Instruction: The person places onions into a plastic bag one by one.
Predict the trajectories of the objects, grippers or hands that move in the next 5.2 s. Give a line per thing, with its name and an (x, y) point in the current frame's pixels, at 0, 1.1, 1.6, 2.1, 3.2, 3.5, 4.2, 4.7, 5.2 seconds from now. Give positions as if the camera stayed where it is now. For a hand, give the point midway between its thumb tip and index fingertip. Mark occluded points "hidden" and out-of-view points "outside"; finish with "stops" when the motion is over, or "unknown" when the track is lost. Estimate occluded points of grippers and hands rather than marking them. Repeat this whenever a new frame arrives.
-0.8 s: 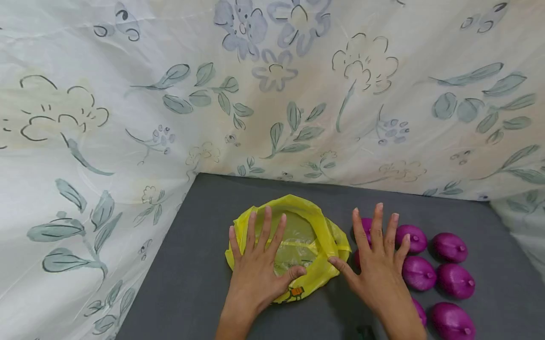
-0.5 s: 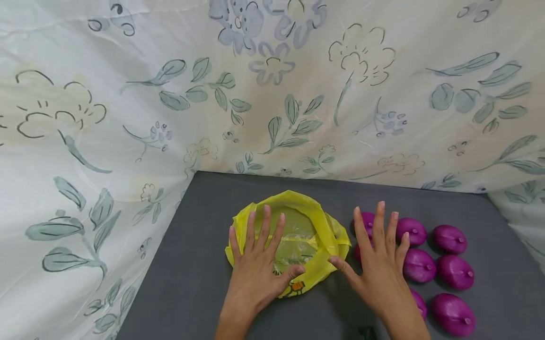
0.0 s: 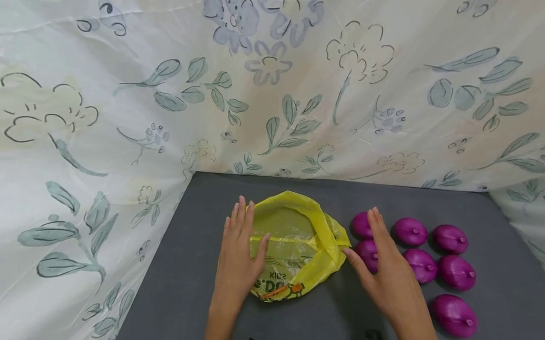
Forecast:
purple onion: (455, 315) (455, 315) (455, 315) hidden hidden (449, 268) (372, 227) (326, 216) (284, 215)
left hand: (263, 222) (243, 225) (243, 223) (243, 224) (244, 224) stops
right hand: (360, 234) (499, 281) (489, 308) unknown

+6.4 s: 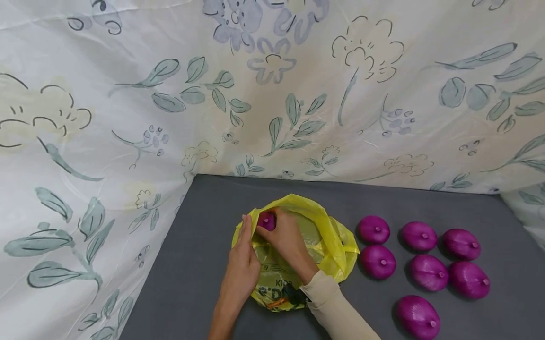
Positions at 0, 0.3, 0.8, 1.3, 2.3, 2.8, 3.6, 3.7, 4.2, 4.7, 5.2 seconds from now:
purple onion: (469, 280) (469, 280) (469, 280) (469, 280) (469, 280) (469, 280) (472, 277) (472, 276) (473, 278) (482, 279) (487, 267)
right hand: (262, 221) (262, 220) (272, 218) (321, 191) outside outside (487, 279) (485, 277) (486, 279) (499, 278) (506, 267)

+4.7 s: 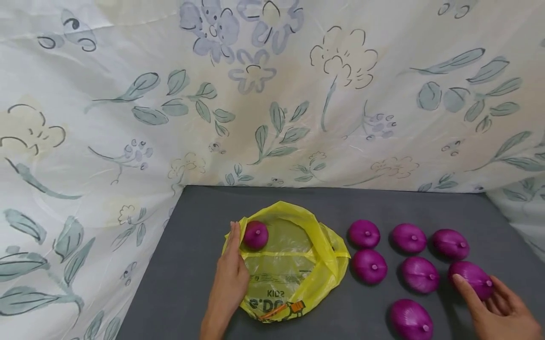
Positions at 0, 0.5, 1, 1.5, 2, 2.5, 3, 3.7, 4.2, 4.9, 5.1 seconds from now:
purple onion: (470, 280) (473, 269) (465, 254) (437, 234) (404, 217) (381, 214) (360, 212) (335, 214) (321, 218) (306, 222) (300, 223)
right hand: (487, 278) (493, 268) (482, 253) (450, 233) (414, 216) (392, 209) (368, 208) (340, 210) (324, 216) (308, 220) (302, 221)

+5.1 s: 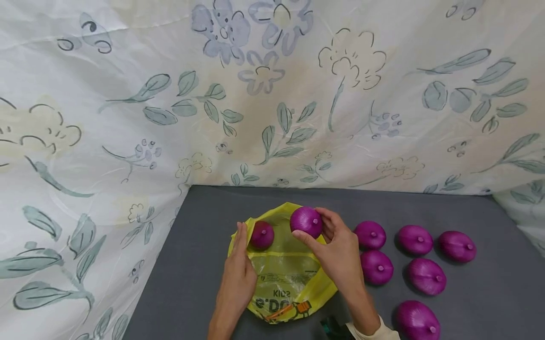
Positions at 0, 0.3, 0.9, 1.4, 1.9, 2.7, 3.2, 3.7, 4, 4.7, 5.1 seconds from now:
purple onion: (307, 223) (297, 226) (290, 228) (289, 229) (287, 230) (282, 232) stops
right hand: (308, 221) (299, 223) (290, 226) (289, 226) (287, 227) (281, 230) (286, 228) (310, 211) (331, 202) (407, 189) (458, 187)

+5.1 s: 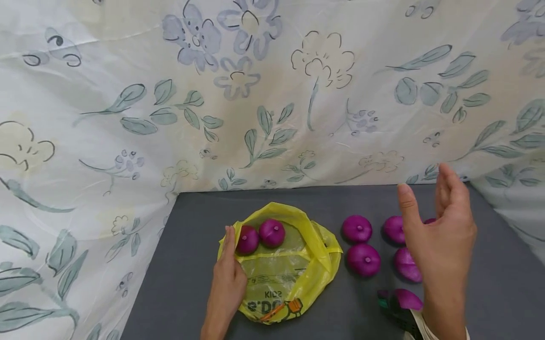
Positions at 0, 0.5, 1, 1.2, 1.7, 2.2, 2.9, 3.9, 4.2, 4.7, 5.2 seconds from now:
purple onion: (431, 222) (431, 222) (431, 222) (431, 222) (431, 222) (431, 222) (440, 233) (446, 228) (453, 221) (451, 214) (447, 207)
right hand: (427, 177) (492, 181) (514, 197) (506, 204) (486, 218) (467, 225) (452, 229) (455, 224) (460, 217) (460, 210) (453, 203)

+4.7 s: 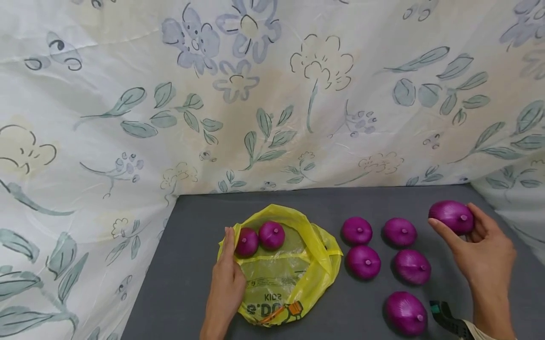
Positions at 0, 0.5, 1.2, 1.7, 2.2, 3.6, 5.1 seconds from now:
purple onion: (451, 217) (447, 211) (405, 207) (373, 204) (344, 206) (294, 237) (291, 234)
right hand: (460, 212) (453, 205) (411, 202) (377, 200) (347, 203) (294, 235) (292, 234)

